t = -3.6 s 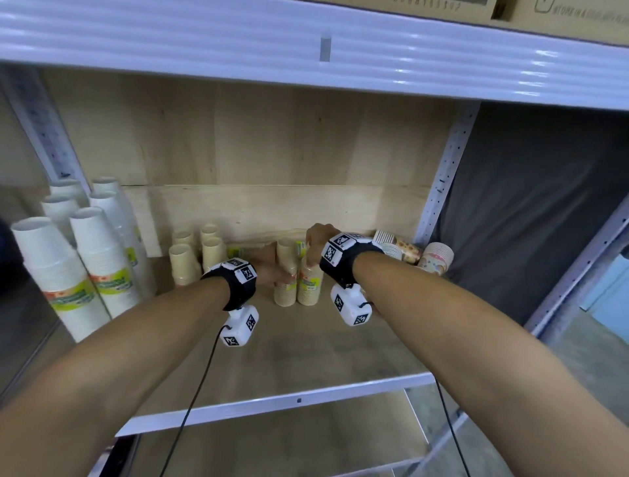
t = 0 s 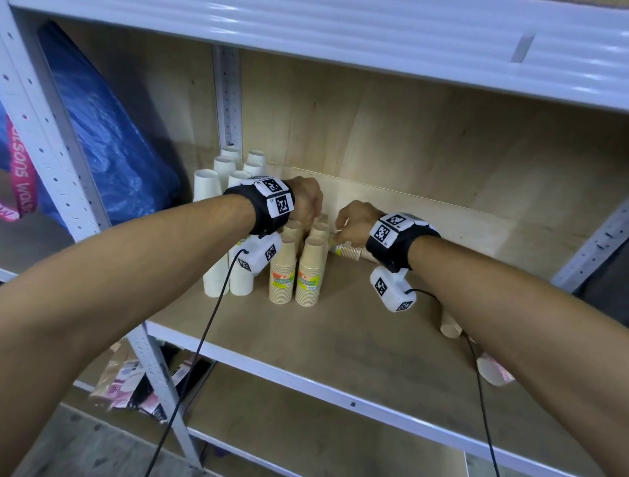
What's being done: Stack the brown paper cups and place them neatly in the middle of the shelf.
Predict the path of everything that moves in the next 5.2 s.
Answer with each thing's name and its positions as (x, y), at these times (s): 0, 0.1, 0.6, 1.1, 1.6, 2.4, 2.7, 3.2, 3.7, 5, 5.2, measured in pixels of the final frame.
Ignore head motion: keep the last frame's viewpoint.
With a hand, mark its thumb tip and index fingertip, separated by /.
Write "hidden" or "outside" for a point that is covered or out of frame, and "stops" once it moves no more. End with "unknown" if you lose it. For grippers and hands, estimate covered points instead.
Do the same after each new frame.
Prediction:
brown paper cup stack: (344, 251) (344, 251) (344, 251) (349, 249) (353, 248) (353, 250) (360, 247) (383, 253) (394, 297) (390, 301) (386, 290)
brown paper cup stack: (369, 256) (369, 256) (369, 256) (412, 250) (400, 248) (397, 250) (408, 245) (434, 233) (439, 262) (417, 276) (428, 269)
left hand: (302, 222)/(311, 218) (317, 218)/(324, 209) (374, 230)/(382, 214) (366, 255)/(368, 232) (359, 252)/(359, 240) (355, 249)/(357, 238) (359, 252)/(368, 236) (384, 255)/(382, 250) (391, 303)/(392, 297) (373, 293)/(380, 274) (379, 282)/(385, 263)
right hand: (334, 241)/(341, 234) (354, 236)/(358, 227) (416, 248)/(420, 239) (409, 261)/(414, 252) (395, 261)/(396, 252) (402, 267)/(398, 250) (408, 263)/(411, 250) (429, 254)/(434, 241) (434, 282)/(441, 270) (401, 276)/(420, 266) (416, 283)/(429, 271)

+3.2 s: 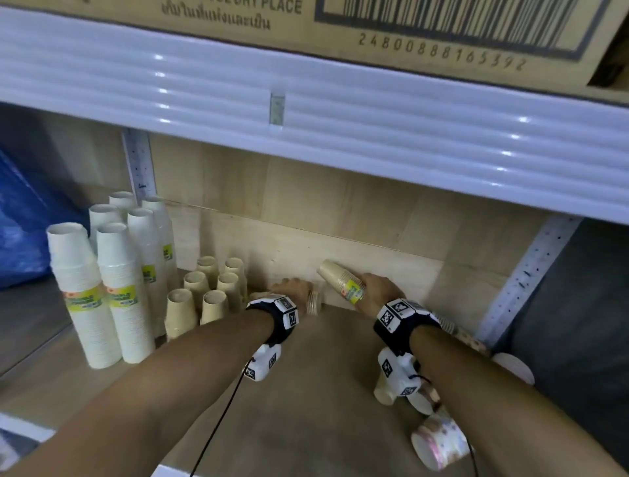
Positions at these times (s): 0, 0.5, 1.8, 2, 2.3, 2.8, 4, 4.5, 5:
brown paper cup stack: (307, 301) (319, 350) (310, 358) (303, 346) (301, 331) (298, 338) (283, 345) (211, 365) (168, 357)
brown paper cup stack: (344, 283) (348, 315) (332, 329) (339, 322) (337, 320) (328, 336) (309, 356) (245, 375) (206, 359)
left hand: (308, 303)/(308, 297) (316, 358)/(318, 351) (289, 352)/(301, 326) (291, 340)/(303, 315) (301, 320)/(310, 300) (306, 322)/(315, 303) (286, 314)/(299, 304) (213, 329)/(223, 317) (152, 340)/(165, 325)
right hand: (355, 300)/(361, 284) (358, 333)/(367, 318) (320, 329)/(349, 313) (336, 336)/(353, 320) (323, 342)/(345, 321) (318, 360)/(336, 324) (310, 320)/(313, 308) (237, 342)/(238, 329) (187, 345)/(199, 325)

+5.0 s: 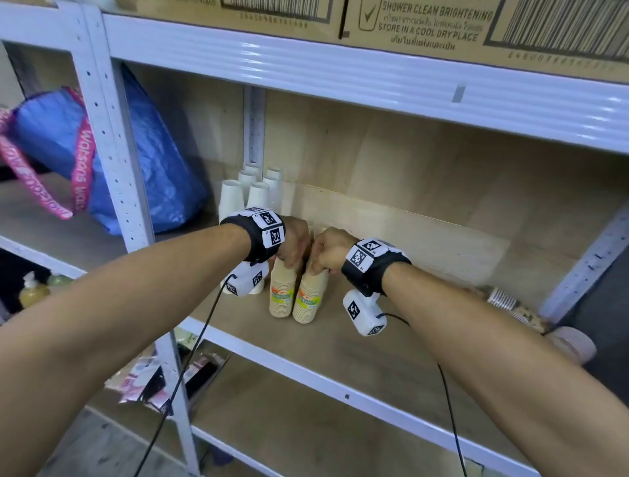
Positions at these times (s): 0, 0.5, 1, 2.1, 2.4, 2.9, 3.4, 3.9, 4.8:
brown paper cup stack: (282, 288) (283, 288) (287, 263) stops
brown paper cup stack: (311, 293) (308, 292) (307, 269) stops
brown paper cup stack: hidden hidden hidden (462, 282) (465, 286) (459, 286) (438, 283) (420, 287) (419, 270)
brown paper cup stack: (471, 303) (471, 303) (471, 303) (463, 314) (462, 316) (459, 315) (459, 317) (458, 316) (446, 298)
left hand: (287, 265)/(292, 259) (285, 252)/(297, 251) (359, 232)/(366, 220) (449, 293)/(455, 272) (453, 301)/(456, 280) (439, 296)/(444, 282) (420, 290)/(419, 281) (397, 298)/(399, 287) (399, 297)/(406, 274)
right hand: (311, 272)/(315, 262) (305, 266)/(311, 257) (388, 243)/(395, 239) (454, 315)/(470, 307) (446, 325)/(471, 316) (449, 325)/(474, 312) (453, 323)/(469, 322) (451, 326)/(471, 319) (458, 289)/(465, 283)

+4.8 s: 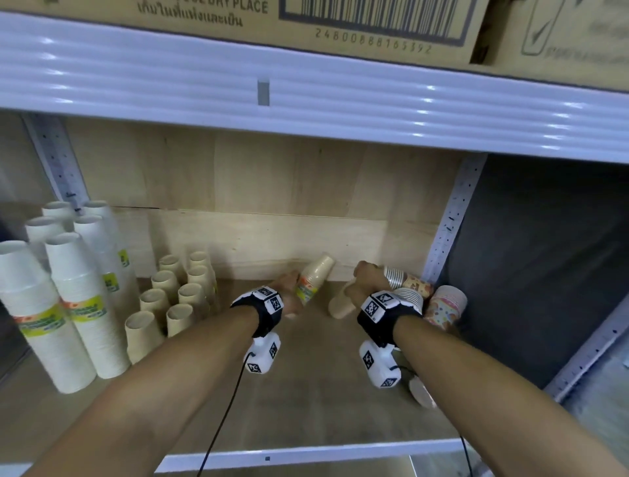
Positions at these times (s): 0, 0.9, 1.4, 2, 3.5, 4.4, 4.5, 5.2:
brown paper cup stack: (312, 279) (296, 301) (295, 306) (295, 306) (250, 349) (125, 415) (122, 415) (128, 404)
brown paper cup stack: (344, 300) (320, 311) (319, 314) (319, 312) (290, 354) (173, 407) (171, 407) (171, 390)
left hand: (301, 311)/(303, 283) (303, 303)/(301, 282) (307, 274)/(304, 266) (306, 274)/(304, 266) (254, 305)/(266, 294) (118, 376)/(142, 356) (119, 375)/(142, 358) (182, 282)/(189, 266)
right hand: (353, 286)/(358, 278) (314, 282)/(322, 270) (317, 277)/(327, 274) (319, 277)/(328, 275) (286, 312)/(291, 305) (162, 368)/(165, 362) (160, 367)/(162, 360) (221, 301)/(232, 287)

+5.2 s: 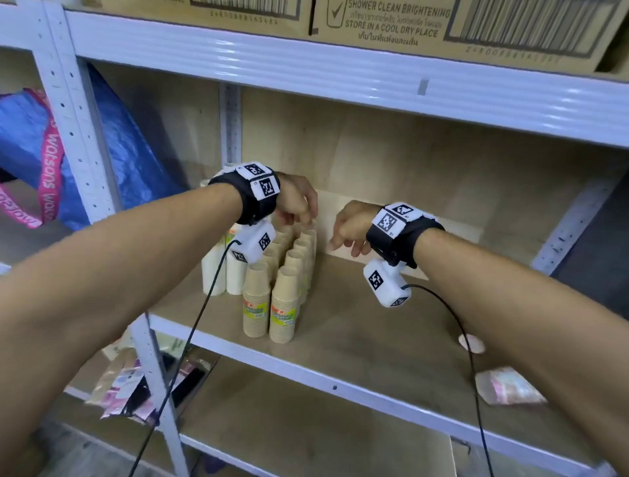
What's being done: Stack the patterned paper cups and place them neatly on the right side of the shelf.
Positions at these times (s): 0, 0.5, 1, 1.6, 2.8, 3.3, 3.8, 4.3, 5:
brown patterned cup stack: (472, 343) (472, 343) (485, 315) (487, 318) (403, 287) (351, 288) (339, 289) (344, 269) (344, 269)
pink patterned cup stack: (509, 387) (509, 387) (516, 375) (501, 369) (446, 300) (383, 291) (370, 294) (374, 269) (374, 269)
left hand: (307, 228)/(312, 219) (430, 253)/(429, 245) (489, 326)/(485, 299) (484, 338)/(483, 299) (408, 274)/(410, 265) (357, 278)/(360, 265) (349, 273)/(356, 257) (381, 249)/(378, 240) (473, 278)/(484, 260)
right hand: (331, 248)/(340, 242) (466, 283)/(481, 279) (495, 360)/(509, 334) (496, 387)/(501, 358) (442, 296)/(453, 270) (380, 285)/(387, 261) (365, 289)/(374, 265) (392, 295)/(394, 259) (491, 300)/(509, 293)

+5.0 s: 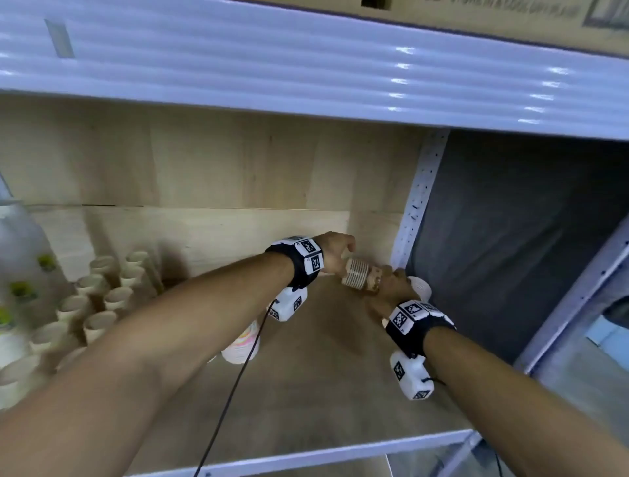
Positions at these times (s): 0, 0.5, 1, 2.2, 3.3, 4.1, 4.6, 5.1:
brown patterned cup stack: (364, 276) (383, 277) (379, 281) (347, 285) (328, 313) (323, 276) (311, 266) (311, 268)
pink patterned cup stack: (419, 289) (412, 288) (414, 282) (386, 315) (365, 331) (363, 291) (346, 264) (346, 258)
left hand: (344, 273)/(352, 249) (383, 291)/(387, 259) (375, 283)/(372, 270) (356, 296)/(347, 263) (343, 286)/(341, 265) (332, 260)/(332, 242) (319, 252)/(319, 239) (321, 250)/(317, 245)
right hand: (367, 288)/(382, 274) (390, 303)/(422, 288) (391, 312)/(427, 288) (386, 288)/(393, 281) (357, 286)/(371, 275) (356, 267)/(363, 258) (337, 257)/(335, 248) (337, 250)/(333, 245)

